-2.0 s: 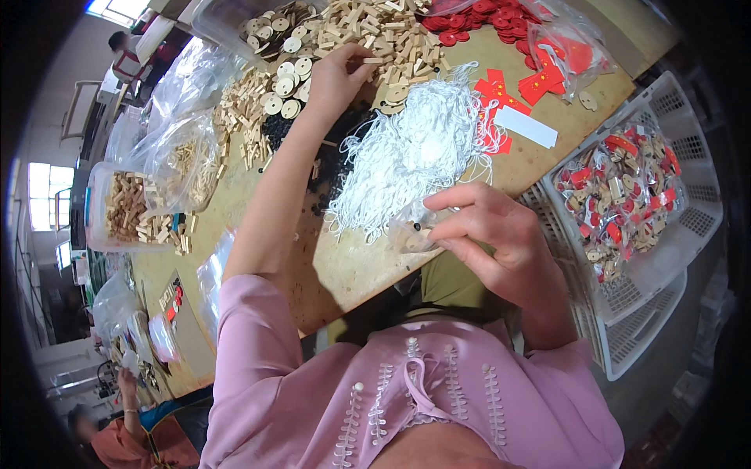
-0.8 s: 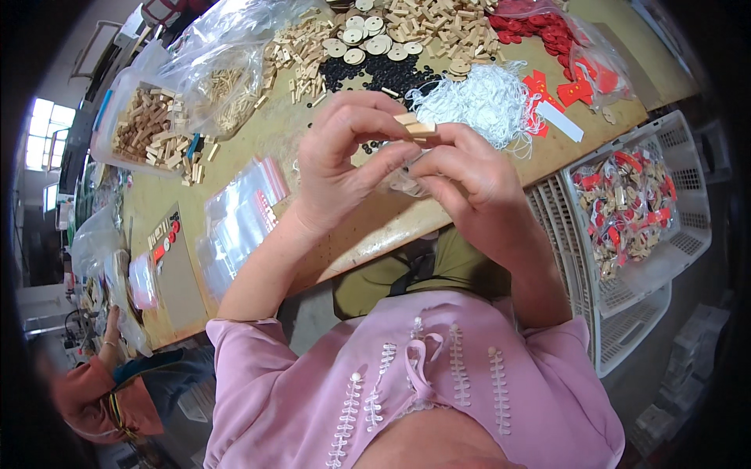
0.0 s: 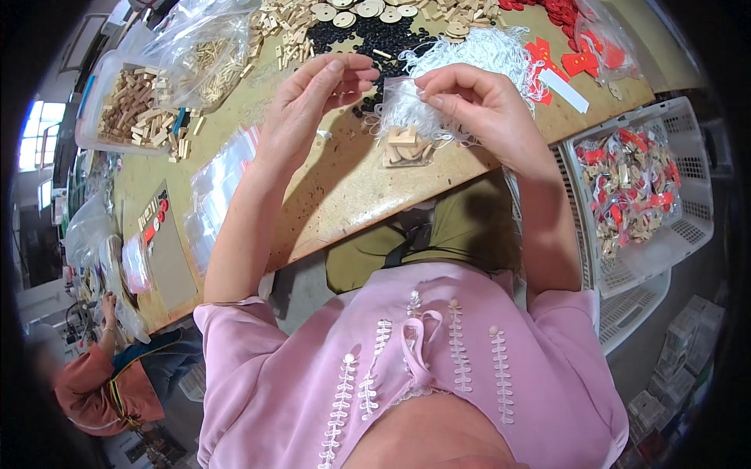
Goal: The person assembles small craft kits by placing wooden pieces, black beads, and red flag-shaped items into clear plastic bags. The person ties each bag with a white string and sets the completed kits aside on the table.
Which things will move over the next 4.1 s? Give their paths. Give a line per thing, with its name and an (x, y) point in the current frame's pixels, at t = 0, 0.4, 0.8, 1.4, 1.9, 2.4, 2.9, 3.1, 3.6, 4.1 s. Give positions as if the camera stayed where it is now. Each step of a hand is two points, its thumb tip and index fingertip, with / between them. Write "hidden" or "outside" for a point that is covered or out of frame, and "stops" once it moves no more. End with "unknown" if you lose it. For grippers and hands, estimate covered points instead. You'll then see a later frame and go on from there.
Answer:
clear zip bag: (407, 123) (409, 122) (422, 126) (437, 155) (436, 153) (436, 154) (436, 156) (436, 155) (439, 153) (395, 142)
bunch of small wooden blocks: (405, 144) (407, 139) (417, 144) (433, 166) (436, 167) (435, 165) (436, 168) (436, 168) (440, 167) (392, 152)
left hand: (338, 63)/(366, 63) (369, 101)/(387, 99) (389, 108)/(403, 112) (423, 23)/(418, 16) (430, 22)/(432, 14) (451, 10)/(453, 7) (435, 22)/(427, 17) (430, 25)/(425, 19) (435, 37)/(436, 30) (397, 123)/(397, 98)
right hand: (432, 99)/(424, 98) (432, 95)/(425, 92) (454, 115)/(448, 113) (455, 135)/(453, 132) (454, 141)/(450, 137) (454, 139)/(451, 135) (455, 140)/(451, 135) (453, 139)/(453, 136) (457, 143)/(454, 134) (422, 149)/(415, 139)

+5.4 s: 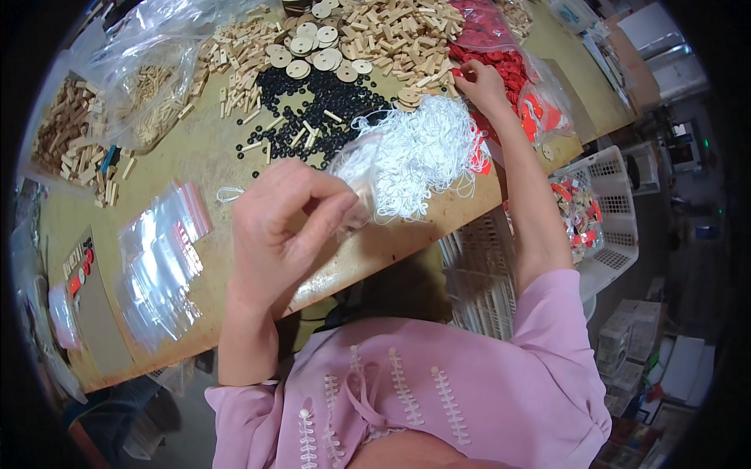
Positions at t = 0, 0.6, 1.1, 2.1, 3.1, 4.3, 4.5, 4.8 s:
clear zip bag: (356, 182) (350, 179) (363, 170) (355, 184) (350, 193) (339, 208) (351, 205) (361, 212)
red plastic discs: (460, 74) (458, 72) (460, 77) (353, 188) (353, 194) (343, 197) (350, 207) hidden
white paper strip: hidden hidden hidden (497, 162) (497, 182) (469, 245) stops
red flag strip with yellow stars: hidden hidden hidden hidden hidden (522, 135) (460, 134) (376, 165)
left hand: (345, 200)/(341, 200) (345, 197)/(336, 196) (354, 196)/(345, 194) (339, 193)/(336, 187) (340, 194)/(339, 188) (334, 208)/(330, 202) (341, 217)/(338, 209) (344, 222)/(345, 211)
right hand: (453, 79)/(463, 72) (454, 79)/(457, 67) (446, 79)/(448, 69) (513, 181)/(514, 174) (501, 201)/(505, 190) (548, 134)/(544, 124) (516, 114)/(504, 95) (425, 131)/(409, 115)

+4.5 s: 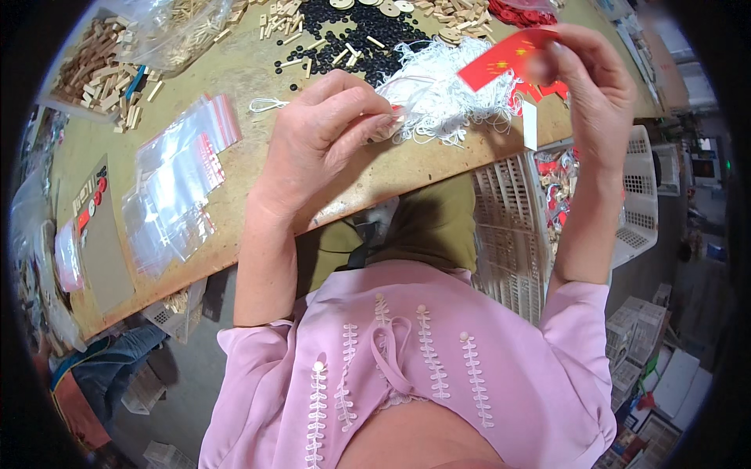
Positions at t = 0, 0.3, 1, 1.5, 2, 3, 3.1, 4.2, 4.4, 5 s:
clear zip bag: (397, 108) (406, 116) (405, 116) (402, 111) (385, 125) (415, 188) (414, 181) (352, 135) (338, 149) (339, 150)
red flag strip with yellow stars: (505, 59) (425, 72) (429, 71) (414, 101) (388, 128) (421, 179) (421, 172) (355, 133) (341, 145) (343, 149)
white string loop: (268, 104) (268, 104) (268, 104) (268, 104) (268, 104) (299, 112) (301, 112) (356, 124) hidden hidden
left hand: (386, 119)/(383, 111) (387, 126)/(390, 114) (391, 125)/(388, 116) (383, 117)/(382, 106) (376, 108)/(371, 102) (296, 117)/(295, 103) (295, 117)/(294, 104) (346, 159)/(339, 134) (356, 173)/(341, 135) (326, 136)/(324, 130)
right hand: (556, 47)/(545, 29) (475, 45)/(460, 30) (471, 49)/(456, 35) (430, 80)/(419, 83) (412, 113)/(402, 111) (430, 160)/(430, 156) (428, 154)/(428, 148) (362, 163)/(359, 150) (355, 164)/(351, 155) (356, 136)/(351, 125)

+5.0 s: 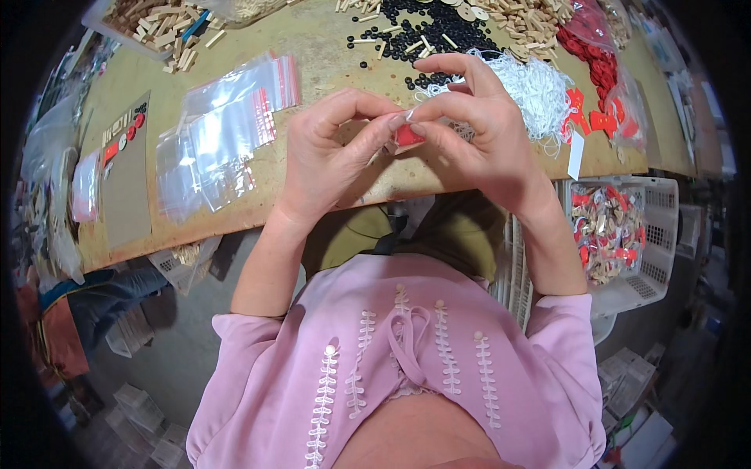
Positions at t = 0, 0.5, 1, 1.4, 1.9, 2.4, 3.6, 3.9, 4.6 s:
clear zip bag: (402, 135) (405, 131) (400, 138) (405, 134) (411, 147) (553, 199) hidden hidden hidden
red flag strip with yellow stars: (407, 135) (403, 135) (398, 142) (400, 139) (411, 155) (552, 205) hidden hidden hidden
white string loop: hidden hidden (382, 138) (424, 139) (440, 152) hidden hidden hidden hidden
clear zip bag: hidden hidden hidden hidden hidden hidden (340, 159) (361, 166) (376, 131)
left hand: (393, 118)/(391, 112) (386, 106)/(388, 110) (375, 96)/(378, 109) (388, 105)/(387, 103) (392, 134)/(386, 128) (362, 144)/(360, 145) (303, 157)/(299, 154) (337, 148)/(331, 138) (364, 169)/(367, 159)
right hand: (422, 124)/(420, 113) (412, 139)/(405, 119) (433, 116)/(429, 102) (441, 111)/(431, 104) (445, 126)/(437, 126) (587, 194)/(584, 184) (373, 148)/(361, 152) (375, 155)/(376, 170) (394, 132)/(393, 156)

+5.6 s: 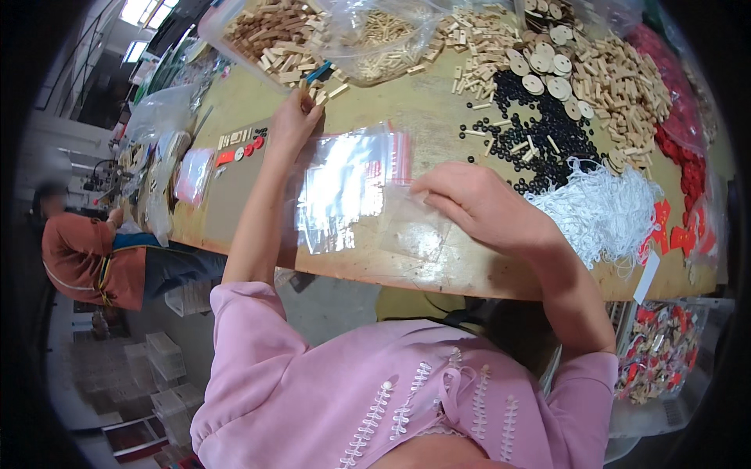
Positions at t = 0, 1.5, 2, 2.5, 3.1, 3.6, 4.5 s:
clear zip bag: (417, 220) (437, 193) (453, 208) (429, 234) (422, 200) (418, 206) (439, 276)
brown wooden blocks: (310, 94) (455, 213) (462, 228) (444, 255) (433, 219) (430, 222) (442, 298)
flat wooden pieces with holes: hidden hidden hidden (402, 97) (430, 152) (416, 167) (446, 299)
left hand: (319, 108)/(309, 105) (491, 27)/(483, 22) (406, 68)/(418, 65) (406, 109)/(406, 90) (416, 158)/(430, 132) (406, 170)/(427, 144) (479, 119)/(474, 113)
right hand: (431, 203)/(422, 196) (444, 181)/(442, 173) (449, 174)/(449, 169) (437, 200)/(433, 196) (444, 185)/(442, 180) (441, 190)/(439, 186) (441, 249)/(436, 247)

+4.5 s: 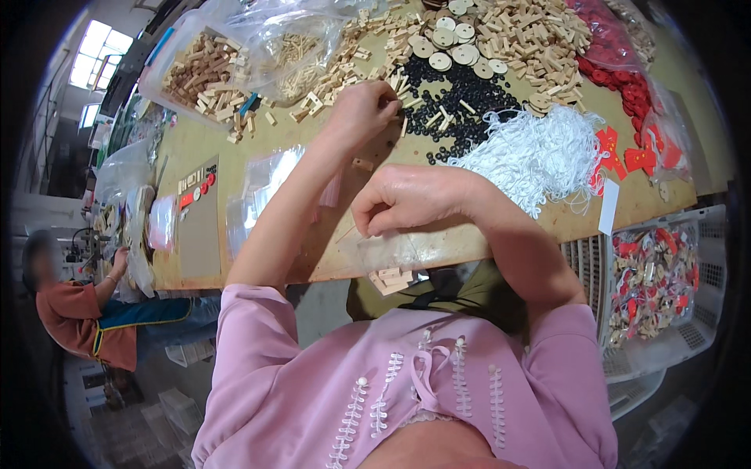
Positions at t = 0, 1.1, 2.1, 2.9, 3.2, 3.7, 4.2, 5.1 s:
clear zip bag: (381, 259) (380, 253) (362, 171) (390, 199) (389, 202) (386, 205) (387, 184) (406, 204)
brown wooden blocks: (390, 279) (387, 275) (361, 191) hidden hidden hidden hidden hidden
flat wooden pieces with holes: (394, 279) (391, 274) (364, 191) (395, 217) (399, 218) (396, 220) (393, 205) (408, 227)
single flat wooden piece: (363, 164) (363, 164) (363, 164) (363, 164) (363, 164) (363, 164) (363, 164) (388, 134)
thin wooden dowels: hidden (407, 96) (351, 106) (391, 223) (398, 223) (394, 226) (392, 209) (411, 229)
left hand: (396, 107)/(391, 103) (405, 101)/(399, 97) (349, 119)/(345, 115) (375, 71)/(379, 66) (428, 66)/(434, 55) (440, 69)/(445, 54) (370, 65)/(385, 60) (391, 141)/(388, 120)
right hand: (376, 233)/(373, 233) (370, 231)/(366, 231) (379, 161)/(374, 155) (379, 169)/(373, 166) (379, 172)/(376, 169) (378, 167)/(373, 164) (390, 147)/(385, 143) (407, 170)/(409, 170)

